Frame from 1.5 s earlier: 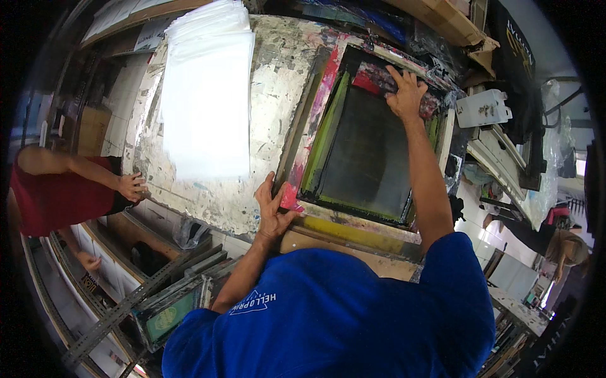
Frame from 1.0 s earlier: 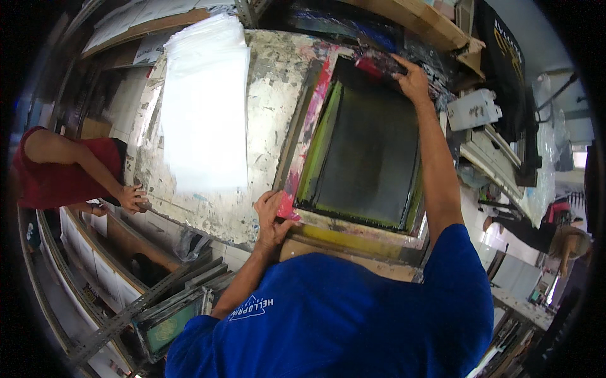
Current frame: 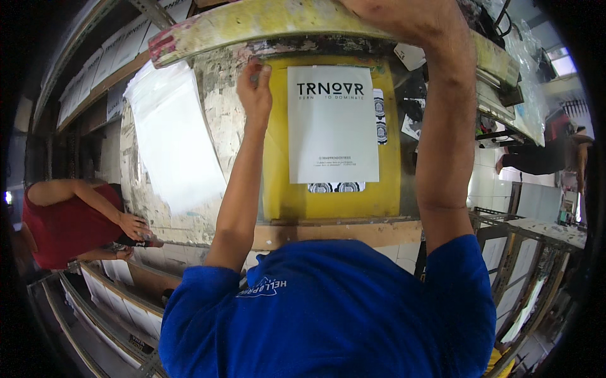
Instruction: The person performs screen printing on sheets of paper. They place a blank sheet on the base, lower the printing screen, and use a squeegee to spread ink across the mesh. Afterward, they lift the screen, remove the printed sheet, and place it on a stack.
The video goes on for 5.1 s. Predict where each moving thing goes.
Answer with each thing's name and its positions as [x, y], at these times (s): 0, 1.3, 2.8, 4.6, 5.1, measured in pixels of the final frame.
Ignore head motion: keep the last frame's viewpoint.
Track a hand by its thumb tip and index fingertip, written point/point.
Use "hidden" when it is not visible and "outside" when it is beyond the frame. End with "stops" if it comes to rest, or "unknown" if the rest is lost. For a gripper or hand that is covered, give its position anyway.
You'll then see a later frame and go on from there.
paint-stained wooden printing screen: [336, 24] [285, 9] [303, 6] [314, 108] [324, 113]
ink-stained red squeegee: hidden outside outside [337, 125] [338, 159]
white paper sheet: [332, 125] [185, 169] [96, 321] hidden hidden
white paper sheet: hidden hidden [228, 152] [307, 190] [307, 190]
left hand: [268, 70]/[257, 59] [146, 203]/[147, 203] [258, 170]/[246, 153] [275, 177]/[226, 141] [285, 204]/[261, 182]
right hand: outside outside outside [337, 130]/[312, 95] [336, 166]/[321, 140]

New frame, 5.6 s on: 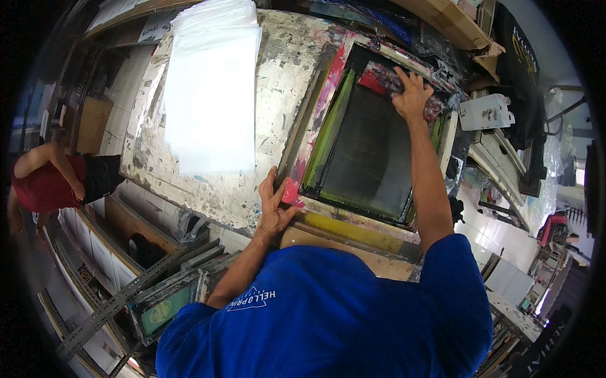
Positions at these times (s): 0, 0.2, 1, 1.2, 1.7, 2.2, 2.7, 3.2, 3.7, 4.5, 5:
paint-stained wooden printing screen: [371, 137] [370, 137] [388, 143] [413, 148] [474, 100] [497, 102] [459, 67] [449, 60] [454, 69] [467, 77] [490, 98]
ink-stained red squeegee: [400, 92] [402, 71] [392, 168] [427, 188] [460, 156] [498, 111] [528, 62] [498, 29] [507, 38] hidden hidden
white paper sheet: [379, 232] [379, 232] [379, 232] [379, 232] [379, 232] [423, 166] [296, 127] [152, 178] [111, 242] [111, 242] hidden
white paper sheet: hidden hidden hidden hidden hidden hidden hidden hidden [209, 108] [305, 132] [380, 143]
left hand: [304, 208]/[290, 177] [304, 209]/[290, 177] [310, 205]/[287, 170] [315, 171]/[275, 136] [348, 71]/[340, 56] [353, 73]/[353, 69] [206, 119]/[206, 119] [193, 140]/[183, 138] [250, 151]/[242, 146] [332, 164]/[337, 141] [389, 188]/[401, 168]
right hand: [396, 95]/[395, 67] [400, 73]/[398, 50] [396, 176]/[396, 138] [416, 193]/[420, 151] [520, 59]/[506, 16] [542, 86]/[516, 39] [515, 60]/[513, 21] [518, 64]/[518, 31] [513, 68]/[511, 22] [520, 64]/[522, 30] [525, 74]/[518, 30]

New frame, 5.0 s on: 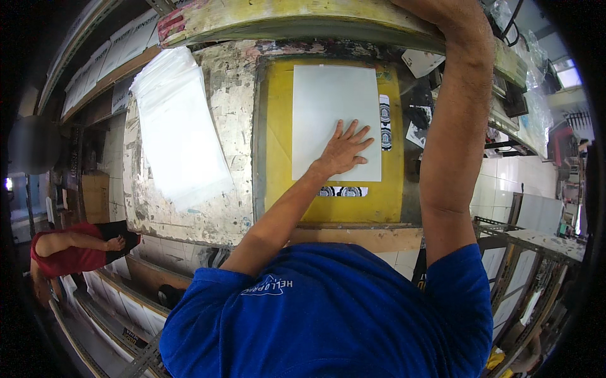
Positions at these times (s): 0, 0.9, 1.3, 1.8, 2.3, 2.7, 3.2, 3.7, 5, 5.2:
paint-stained wooden printing screen: [341, 17] [327, 109] [333, 118] [328, 122] [325, 119] [329, 124] [324, 103] [341, 22] [294, 18] [312, 14]
ink-stained red squeegee: hidden [349, 135] [342, 177] [341, 89] [336, 44] [345, 70] [344, 114] hidden outside outside
white paper sheet: [336, 123] [313, 189] [313, 189] [313, 189] [313, 189] [313, 189] [313, 189] [336, 129] [189, 153] [170, 175]
left hand: [366, 162]/[371, 139] [272, 178]/[239, 151] [287, 206]/[265, 182] [288, 208]/[266, 186] [289, 210]/[265, 186] [287, 210]/[262, 187] [231, 152]/[205, 136] [291, 77]/[284, 64] [147, 198]/[150, 196] [145, 196]/[139, 202]
right hand: outside [348, 142]/[326, 109] [338, 186]/[324, 157] [340, 94]/[328, 68] [332, 47]/[321, 31] [347, 73]/[342, 46] [352, 135]/[319, 87] outside outside outside

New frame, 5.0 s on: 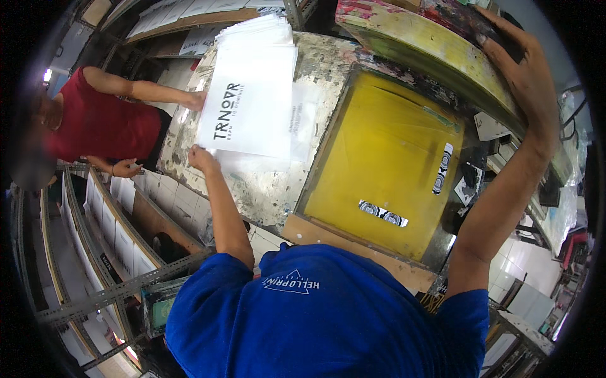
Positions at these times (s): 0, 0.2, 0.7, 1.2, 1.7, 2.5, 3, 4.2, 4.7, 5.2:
paint-stained wooden printing screen: [436, 57] [440, 56] [438, 60] [451, 63] [465, 72] [447, 121] [404, 147] [394, 147] [415, 144] [467, 81]
ink-stained red squeegee: [469, 21] [472, 25] [470, 25] hidden hidden [468, 94] [394, 202] [427, 82] [422, 177] hidden
white paper sheet: [256, 121] [232, 133] [169, 168] [169, 168] [169, 168] [169, 168] hidden hidden hidden hidden
white paper sheet: hidden hidden [252, 108] [363, 134] [404, 153] [413, 165] stops
left hand: [193, 145]/[196, 144] [194, 142]/[185, 145] [289, 147]/[285, 143] [374, 174]/[380, 153] [398, 198]/[412, 179] [388, 165]/[350, 102] [331, 208]/[318, 174] [328, 211]/[319, 183] [332, 190]/[314, 160] [357, 67]/[352, 56]
right hand: [483, 45]/[483, 11] [494, 44]/[491, 20] [481, 42]/[477, 14] [475, 39]/[484, 14] [476, 33]/[475, 12] [467, 100]/[469, 59] [383, 204]/[384, 175] [421, 83]/[419, 64] [418, 184]/[417, 146] [492, 60]/[482, 28]

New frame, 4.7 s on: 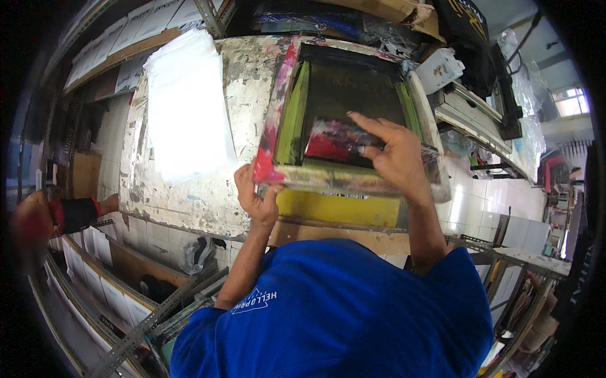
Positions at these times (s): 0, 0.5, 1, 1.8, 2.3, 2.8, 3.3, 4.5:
paint-stained wooden printing screen: [352, 115] [385, 38] [399, 19] [364, 24] [360, 34] [358, 33] [376, 24] [385, 52]
ink-stained red squeegee: [367, 145] hidden hidden outside outside outside outside hidden
white paper sheet: [355, 135] [355, 135] [348, 131] [245, 115] [137, 203] [137, 203] [137, 203] hidden
white paper sheet: hidden hidden hidden hidden hidden [183, 118] [287, 118] [348, 133]
left hand: [283, 184]/[257, 159] [277, 57]/[271, 49] [314, 82]/[310, 76] [193, 118]/[195, 118] [135, 182]/[134, 185] [237, 155]/[234, 152] [317, 154]/[316, 133] [363, 175]/[370, 152]
right hand: [366, 153]/[354, 116] [406, 9]/outside [426, 2]/outside [417, 2]/outside [414, 7]/outside [410, 5]/outside [407, 1]/outside [400, 15]/outside

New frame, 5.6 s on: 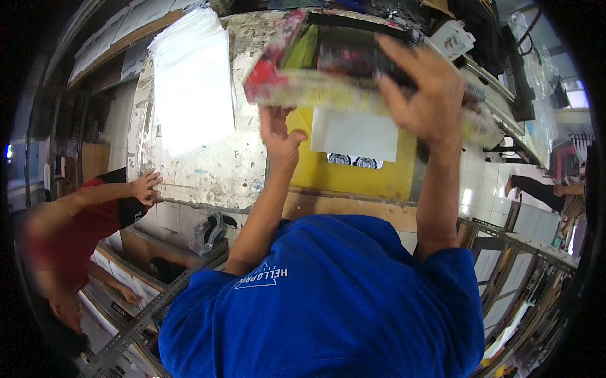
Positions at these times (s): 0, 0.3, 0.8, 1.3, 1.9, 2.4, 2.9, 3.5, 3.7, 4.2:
paint-stained wooden printing screen: [369, 71] [353, 93] [352, 93] [348, 92] [353, 91] [387, 16] outside outside outside outside
ink-stained red squeegee: [393, 71] [359, 142] [363, 84] [360, 28] [359, 85] outside outside outside outside outside
white paper sheet: [354, 132] [354, 132] [354, 132] [354, 132] [354, 132] [354, 132] [354, 103] [279, 93] [239, 111] [165, 148]
left hand: [312, 130]/[270, 92] [304, 170]/[279, 141] [301, 176]/[281, 149] [303, 178]/[281, 151] [302, 170]/[274, 145] [279, 48]/[262, 37] [320, 51]/[317, 47] [208, 93]/[207, 94] [173, 139]/[173, 138] [204, 112]/[191, 107]
right hand: [384, 82]/[375, 44] [354, 144]/[345, 117] [360, 90]/[351, 63] [356, 32]/[349, 15] [368, 91]/[361, 59] outside outside outside outside outside

